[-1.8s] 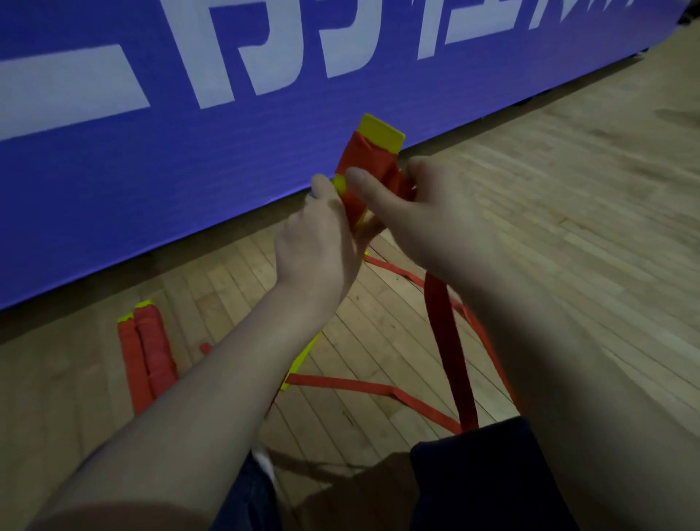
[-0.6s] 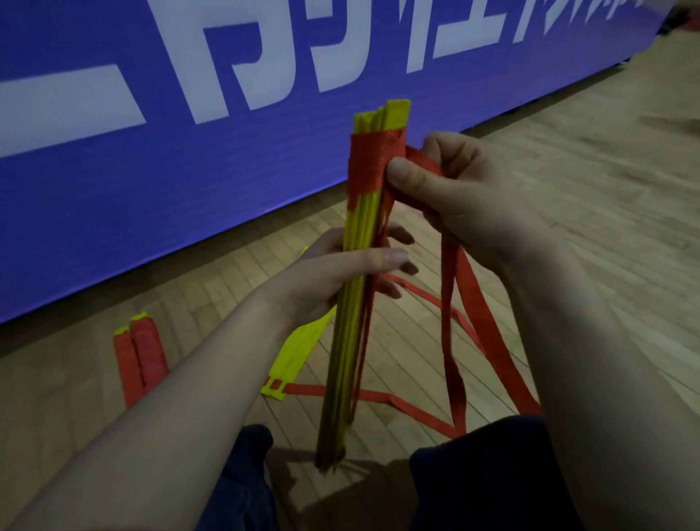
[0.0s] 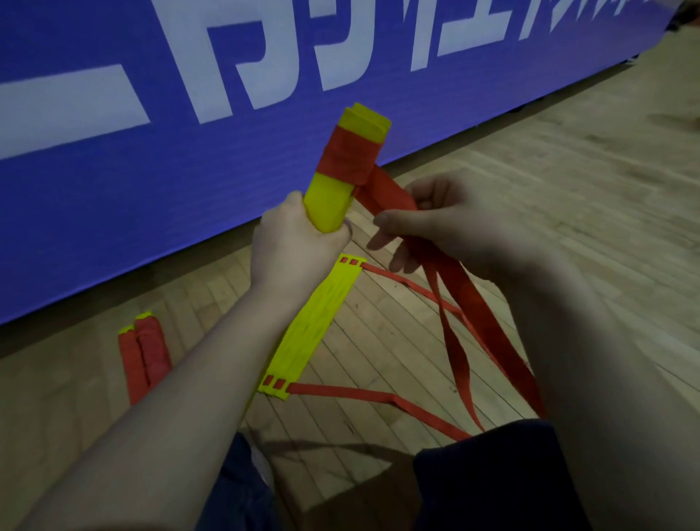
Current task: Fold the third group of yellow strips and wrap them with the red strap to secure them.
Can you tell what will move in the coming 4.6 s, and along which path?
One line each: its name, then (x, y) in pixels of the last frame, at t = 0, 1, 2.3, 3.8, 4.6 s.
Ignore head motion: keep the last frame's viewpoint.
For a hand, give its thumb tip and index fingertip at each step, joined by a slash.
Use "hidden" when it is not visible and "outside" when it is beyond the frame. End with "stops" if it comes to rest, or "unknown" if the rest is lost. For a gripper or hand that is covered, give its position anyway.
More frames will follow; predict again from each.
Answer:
bundle of yellow strips: (324, 208) (372, 249) (329, 260) (349, 238) (314, 245)
red strap: (437, 261) (450, 270) (452, 255) (418, 273) (463, 270)
left hand: (347, 215)/(316, 220) (403, 224)/(387, 197) (365, 227)/(371, 246) (381, 225)/(384, 210) (347, 247)/(341, 277)
right hand: (378, 221)/(378, 228) (390, 138)/(410, 183) (401, 208)/(412, 214) (356, 179)/(378, 189) (379, 224)/(393, 216)

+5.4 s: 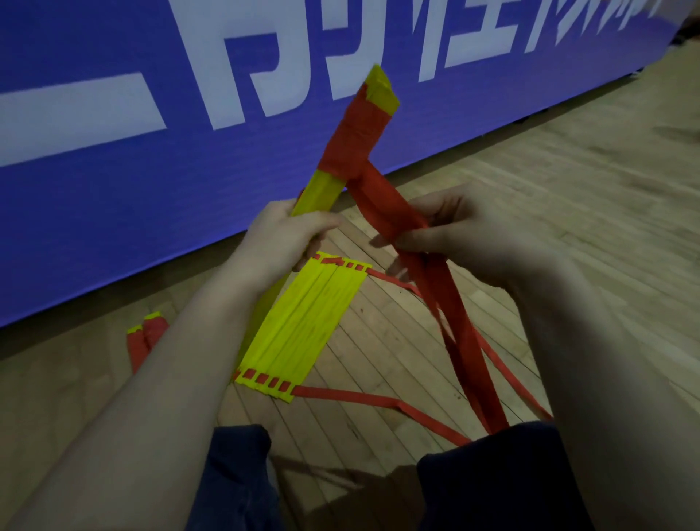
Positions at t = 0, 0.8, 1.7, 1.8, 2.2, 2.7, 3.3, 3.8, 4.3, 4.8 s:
bundle of yellow strips: (311, 208) (358, 206) (360, 234) (345, 240) (328, 226) (317, 227) (367, 216) (375, 236) (367, 246) (334, 204)
red strap: (429, 268) (436, 300) (458, 271) (459, 272) (465, 256) (450, 259) (441, 313) (460, 291) (467, 272) (458, 248)
left hand: (345, 215)/(324, 235) (385, 223)/(322, 190) (388, 220)/(389, 258) (376, 217)/(373, 253) (332, 195)/(362, 228) (344, 190)/(320, 211) (367, 226)/(350, 204) (418, 262)/(403, 240) (392, 276)/(387, 291) (366, 213)/(351, 237)
right hand: (392, 245)/(374, 230) (380, 175)/(396, 213) (399, 159)/(412, 181) (381, 183)/(397, 204) (409, 210)/(405, 226) (401, 205)/(385, 215) (356, 169)/(393, 233) (397, 155)/(393, 202) (420, 187)/(399, 208) (413, 199)/(395, 205)

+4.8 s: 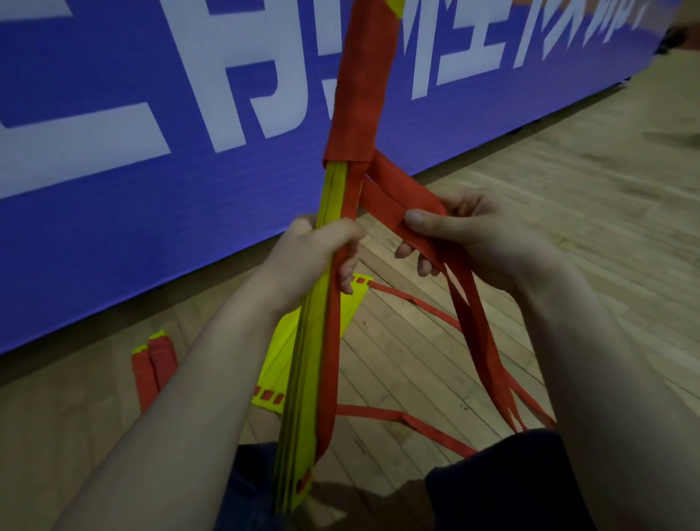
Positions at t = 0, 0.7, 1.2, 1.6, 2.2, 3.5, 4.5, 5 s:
bundle of yellow strips: (335, 224) (346, 226) (382, 239) (394, 242) (342, 232) (382, 227) (350, 221) (344, 224)
red strap: (454, 263) (433, 324) (451, 280) (454, 277) (457, 272) (432, 302) (449, 281) (435, 279)
left hand: (365, 233)/(352, 256) (346, 231)/(315, 224) (391, 269)/(386, 243) (404, 269)/(449, 281) (368, 253)/(344, 258) (390, 259)/(369, 232) (358, 240)/(374, 263) (355, 229)/(346, 237)
right hand: (409, 219)/(392, 224) (365, 187)/(384, 232) (403, 181)/(430, 195) (423, 176)/(440, 178) (409, 227)/(409, 226) (375, 205)/(382, 225) (397, 228)/(393, 235) (379, 240)/(372, 247)

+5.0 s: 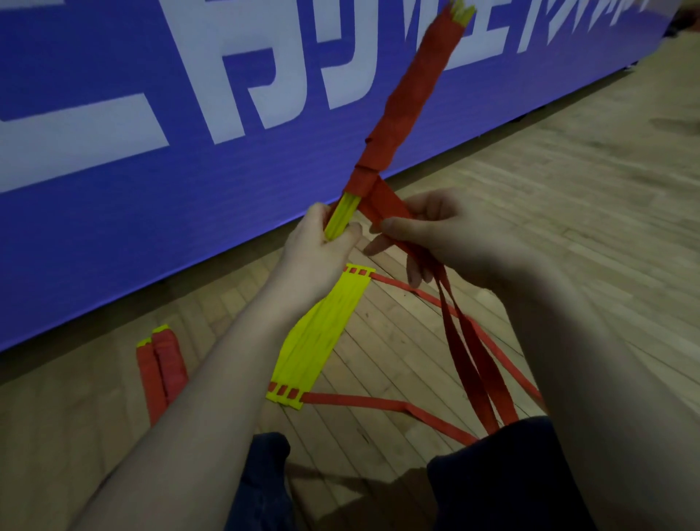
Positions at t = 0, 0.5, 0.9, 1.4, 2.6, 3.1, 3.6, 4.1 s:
bundle of yellow strips: (345, 214) (351, 212) (388, 216) (397, 217) (348, 200) (362, 204) (390, 198) (392, 189)
red strap: (437, 268) (428, 304) (455, 277) (452, 273) (435, 260) (436, 298) (440, 270) (453, 267)
left hand: (356, 218)/(346, 226) (378, 246)/(310, 198) (392, 245)/(393, 230) (420, 259)/(432, 277) (378, 233)/(347, 223) (357, 224)/(337, 199) (406, 235)/(388, 230) (406, 244)/(421, 279)
right hand: (380, 229)/(374, 236) (361, 194)/(375, 226) (404, 182)/(411, 209) (416, 183)/(414, 208) (393, 218)/(381, 221) (362, 198)/(379, 220) (390, 187)/(390, 201) (411, 170)/(393, 185)

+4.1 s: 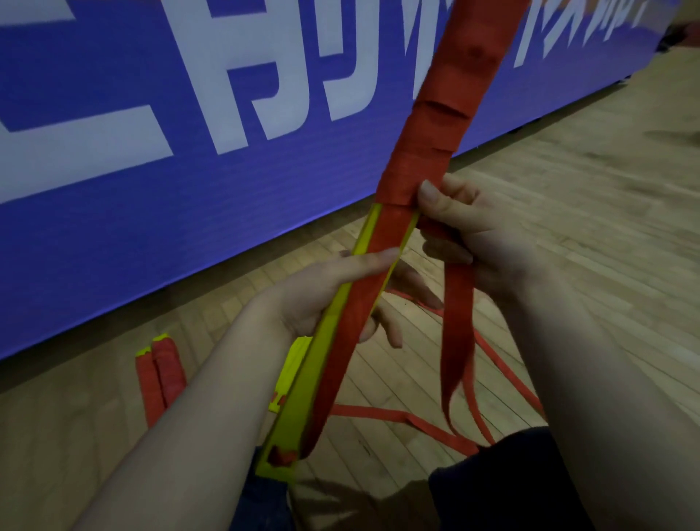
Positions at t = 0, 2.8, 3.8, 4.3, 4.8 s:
bundle of yellow strips: (398, 203) (375, 201) (359, 213) (398, 206) (407, 209)
red strap: (458, 279) (463, 281) (449, 290) (454, 284) (467, 283)
left hand: (413, 257)/(427, 291) (368, 248)/(376, 239) (364, 228)/(338, 236) (403, 224)/(381, 227) (411, 236)/(425, 265)
right hand: (417, 184)/(399, 199) (408, 215)/(433, 218) (384, 203)/(394, 212) (411, 179)/(418, 205) (425, 183)/(412, 210)

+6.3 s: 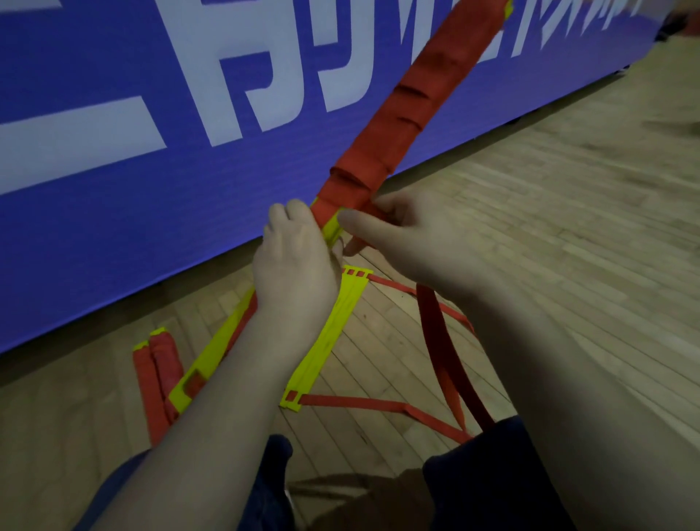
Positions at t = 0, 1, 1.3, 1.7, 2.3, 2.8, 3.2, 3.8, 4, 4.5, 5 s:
bundle of yellow strips: (334, 208) (396, 197) (386, 191) (366, 192) (343, 201) (379, 198) (398, 191) (397, 192) (388, 184) (329, 175) (391, 198)
red strap: (428, 301) (449, 275) (445, 274) (433, 274) (426, 287) (424, 279) (441, 274) (441, 277) (448, 271) (436, 268) (417, 291)
left hand: (318, 235)/(296, 215) (366, 245)/(394, 255) (371, 238)/(373, 253) (379, 264)/(364, 248) (355, 239)/(334, 228) (381, 222)/(355, 217) (382, 223)/(429, 290) (388, 212)/(403, 266) (357, 193)/(375, 254) (343, 185)/(297, 231) (353, 256)/(345, 206)
right hand: (345, 212)/(347, 241) (418, 189)/(386, 208) (397, 211)/(385, 214) (391, 210)/(377, 231) (368, 231)/(366, 233) (377, 191)/(387, 209) (409, 184)/(396, 199) (410, 190)/(398, 201) (415, 195)/(398, 207) (391, 208)/(385, 220) (362, 181)/(376, 211)

